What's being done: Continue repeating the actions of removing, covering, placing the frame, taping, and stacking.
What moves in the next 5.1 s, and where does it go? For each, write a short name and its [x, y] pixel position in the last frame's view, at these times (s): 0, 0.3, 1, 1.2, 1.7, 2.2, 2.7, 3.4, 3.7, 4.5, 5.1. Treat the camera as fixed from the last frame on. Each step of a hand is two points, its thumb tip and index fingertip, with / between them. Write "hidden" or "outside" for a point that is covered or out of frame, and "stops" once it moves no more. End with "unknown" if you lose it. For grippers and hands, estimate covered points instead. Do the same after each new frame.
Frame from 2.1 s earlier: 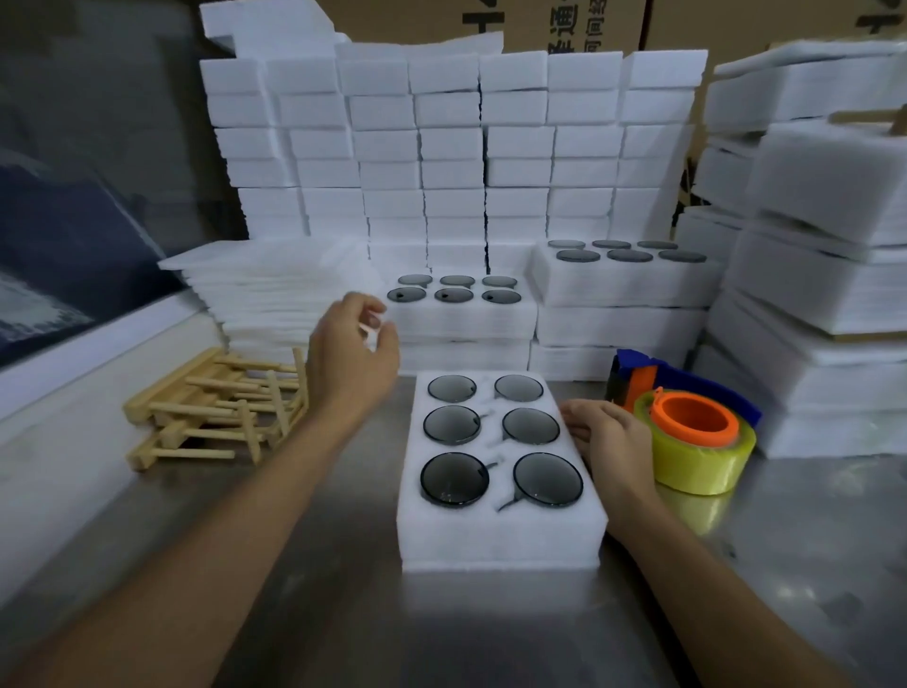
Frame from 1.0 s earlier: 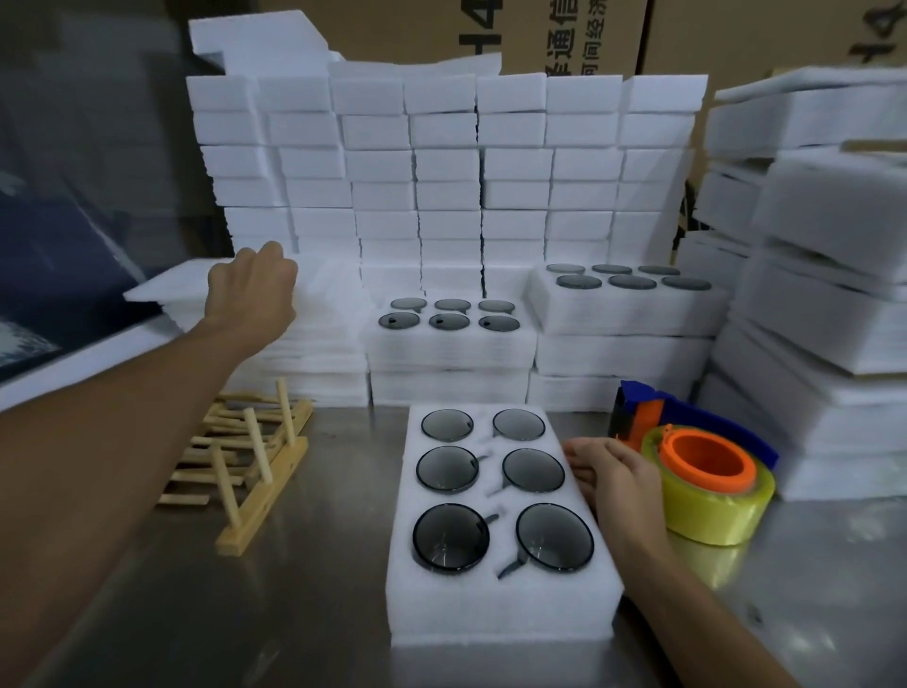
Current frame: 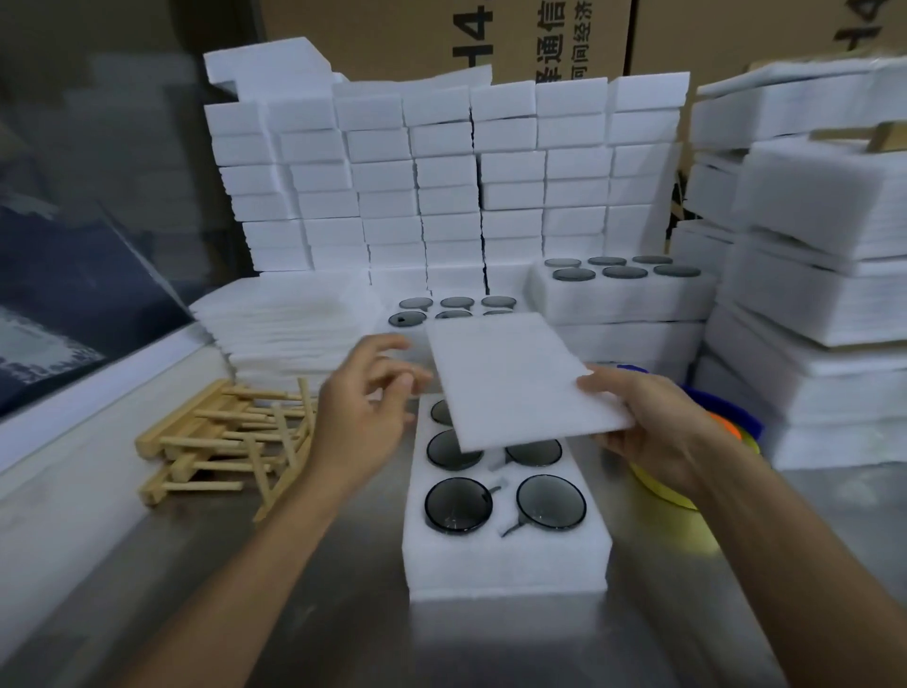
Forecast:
white foam tray with six glass cups: [503, 496] [503, 496] [503, 496] [503, 496] [506, 557] [493, 537] stops
thin white foam sheet: [517, 377] [513, 365] [497, 451] [499, 455] [496, 456] [488, 445] stops
wooden three-peg rack: [285, 454] [285, 454] [285, 454] [285, 454] [285, 454] [285, 454] [303, 424] [330, 380] [418, 315] [513, 356] [475, 401]
left hand: [408, 373]/[417, 345] [409, 360]/[435, 380] [438, 409]/[401, 447] [431, 419]/[406, 452] [425, 419]/[420, 448] [415, 408]/[417, 446] [361, 372]/[338, 362] [327, 326]/[329, 358] [415, 323]/[412, 342] [467, 346]/[444, 327] [446, 390]/[434, 432]
right hand: [577, 388]/[568, 378] [575, 409]/[558, 399] [541, 422]/[564, 447] [541, 429]/[566, 452] [535, 434]/[562, 449] [523, 425]/[527, 442] [522, 420]/[543, 411] [522, 418]/[541, 426] [551, 337]/[547, 358] [530, 333]/[513, 344] [508, 405]/[510, 396]

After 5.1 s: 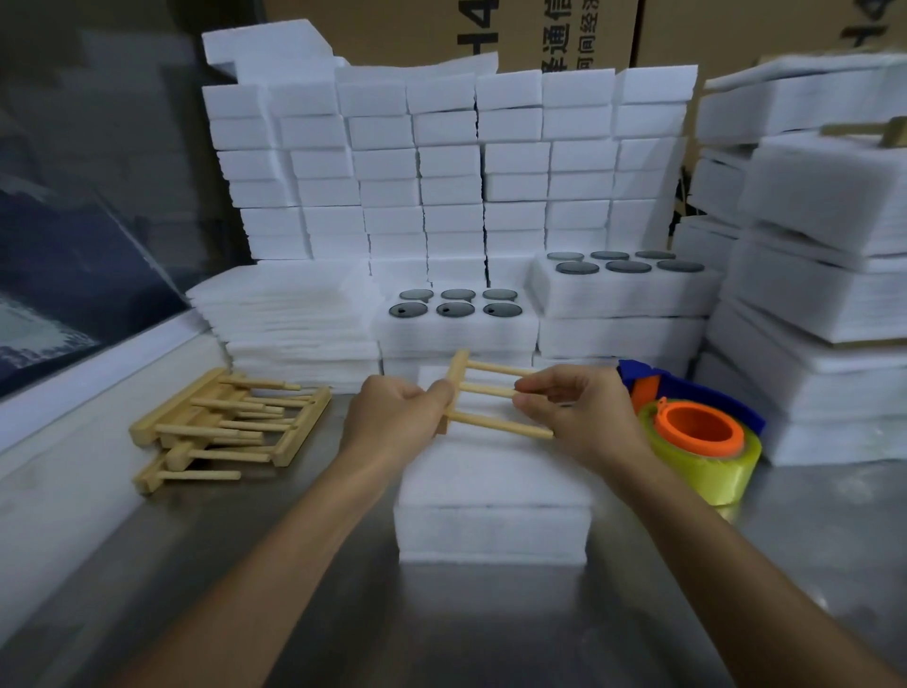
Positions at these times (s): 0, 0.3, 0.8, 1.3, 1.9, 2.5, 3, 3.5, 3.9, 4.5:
wooden three-peg rack: [482, 392] [479, 407] stops
blue and orange tape dispenser with yellow roll: [694, 433] [694, 433] [694, 433] [694, 433] [680, 432] [674, 444] [640, 345] [558, 355] [535, 345] [642, 362]
left hand: [450, 380]/[437, 423] [460, 402]/[434, 435] [429, 402]/[422, 392] [419, 417]/[427, 404] [420, 420]/[442, 382] [419, 416]/[440, 390] [432, 326]/[453, 353] [455, 338]/[484, 350] [449, 326]/[468, 335] [357, 368]/[359, 381]
right hand: [512, 397]/[514, 388] [517, 400]/[523, 396] [511, 397]/[517, 396] [514, 399]/[518, 402] [675, 407]/[672, 373] [686, 431]/[704, 419] [639, 329]/[636, 297] [604, 347]/[564, 288] [586, 345]/[543, 274] [665, 360]/[616, 294]

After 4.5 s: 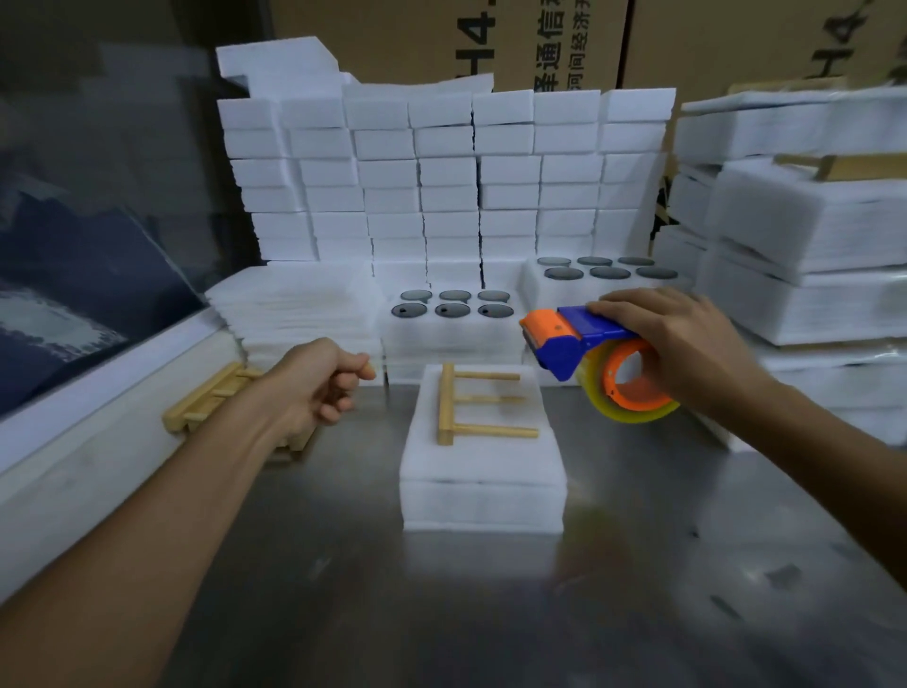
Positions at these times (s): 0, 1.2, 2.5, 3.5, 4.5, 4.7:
white foam tray with six glass cups: [483, 502] [483, 502] [418, 490] [406, 493] stops
thin white foam sheet: [483, 418] [483, 418] [426, 413] stops
wooden three-peg rack: [472, 400] [472, 400] [422, 394] stops
blue and orange tape dispenser with yellow roll: [607, 362] [577, 417] [508, 410] [586, 420] [546, 425] [533, 397]
left hand: [366, 363]/[368, 375] [416, 405]/[390, 448] [424, 402]/[403, 400] [432, 405]/[416, 362] stops
right hand: [634, 359]/[593, 302] [598, 412]/[568, 361] [531, 420]/[510, 363] [624, 430]/[586, 379] [538, 391]/[510, 381] [548, 369]/[530, 373]

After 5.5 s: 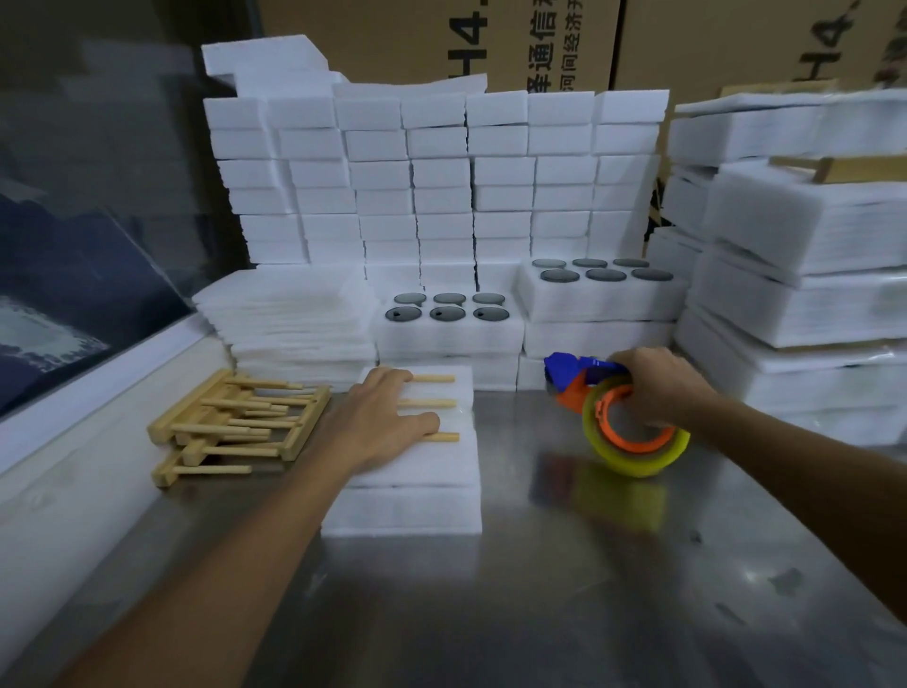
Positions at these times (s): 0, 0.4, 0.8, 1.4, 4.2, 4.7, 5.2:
white foam tray with six glass cups: [404, 505] [404, 505] [404, 505] [404, 505] [478, 492] [499, 447] [499, 415]
thin white foam sheet: [422, 428] [422, 428] [422, 428] [422, 428] [478, 450] [495, 424] [488, 383]
wooden three-peg rack: [415, 404] [415, 404] [415, 404] [415, 404] [471, 420] [491, 391] [477, 355]
blue and orange tape dispenser with yellow roll: [621, 411] [625, 422] [629, 424] stops
left hand: [435, 414]/[412, 370] [434, 414]/[412, 372] [435, 414]/[412, 371] [437, 416]/[413, 374] [391, 400]/[408, 441] [416, 456]/[431, 437] [419, 399]/[429, 401]
right hand: [634, 393]/[606, 377] [631, 408]/[632, 395] [621, 407]/[633, 399] [617, 354]/[612, 327] [559, 423]/[533, 435] [598, 416]/[553, 424] [530, 392]/[536, 381]

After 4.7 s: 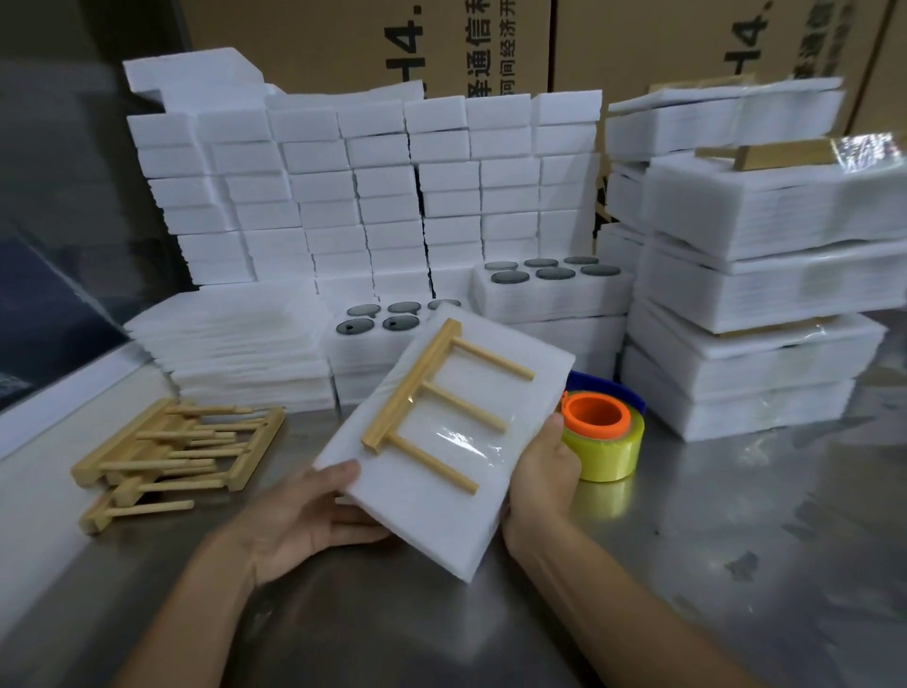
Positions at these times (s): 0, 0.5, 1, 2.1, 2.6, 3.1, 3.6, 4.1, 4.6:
white foam tray with six glass cups: [451, 457] [446, 423] [467, 339] hidden hidden [761, 109] stops
thin white foam sheet: [448, 433] [436, 391] [441, 296] hidden hidden [762, 59] stops
wooden three-peg rack: [442, 399] [423, 362] [425, 266] hidden hidden [774, 49] [774, 49] hidden hidden
left hand: [358, 475]/[384, 452] [363, 414]/[379, 415] [373, 338]/[405, 355] unknown
right hand: [552, 415]/[508, 427] [473, 397]/[486, 385] [470, 428]/[456, 461] unknown

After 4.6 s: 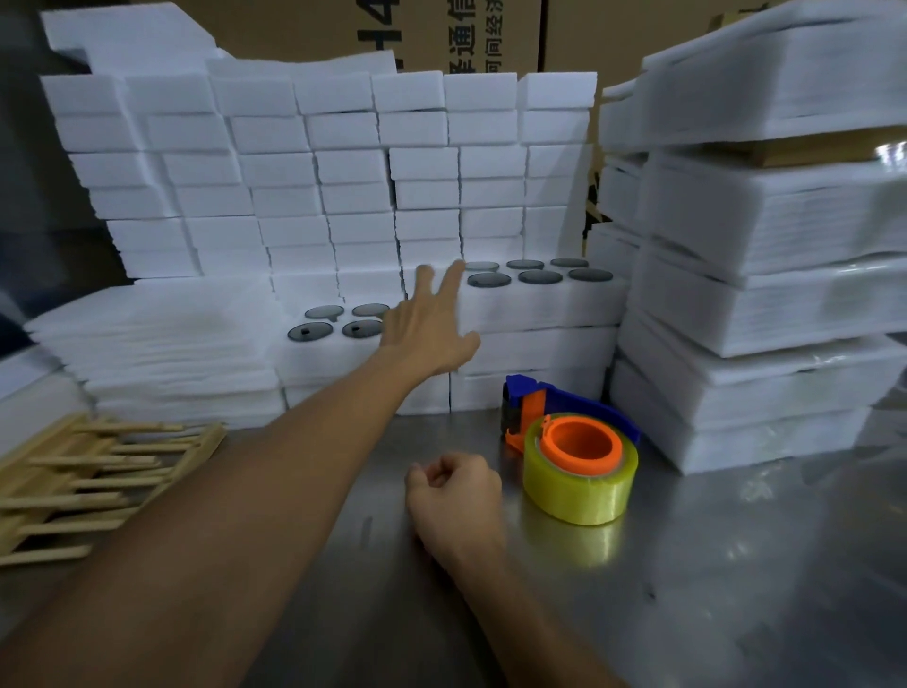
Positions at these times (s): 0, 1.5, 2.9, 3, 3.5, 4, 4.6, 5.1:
white foam tray with six glass cups: [539, 292] [369, 518] [379, 534] [379, 534] [379, 534] [379, 534] [387, 605] [377, 600]
thin white foam sheet: [156, 305] [156, 305] [132, 305] [130, 307] [251, 325] [378, 475] [366, 502] [361, 495]
left hand: [473, 334]/[459, 265] [274, 460]/[294, 455] [226, 310]/[187, 307] [220, 304]/[185, 312] [252, 353]/[255, 342] [276, 530]/[287, 535] [288, 526]/[296, 471] [287, 508]/[293, 466]
right hand: [412, 463]/[412, 484] [468, 428]/[406, 463] [461, 454]/[448, 470] [462, 453]/[450, 470] [462, 454]/[451, 476] [459, 452]/[457, 421] [434, 491]/[425, 433] [425, 489]/[428, 434]

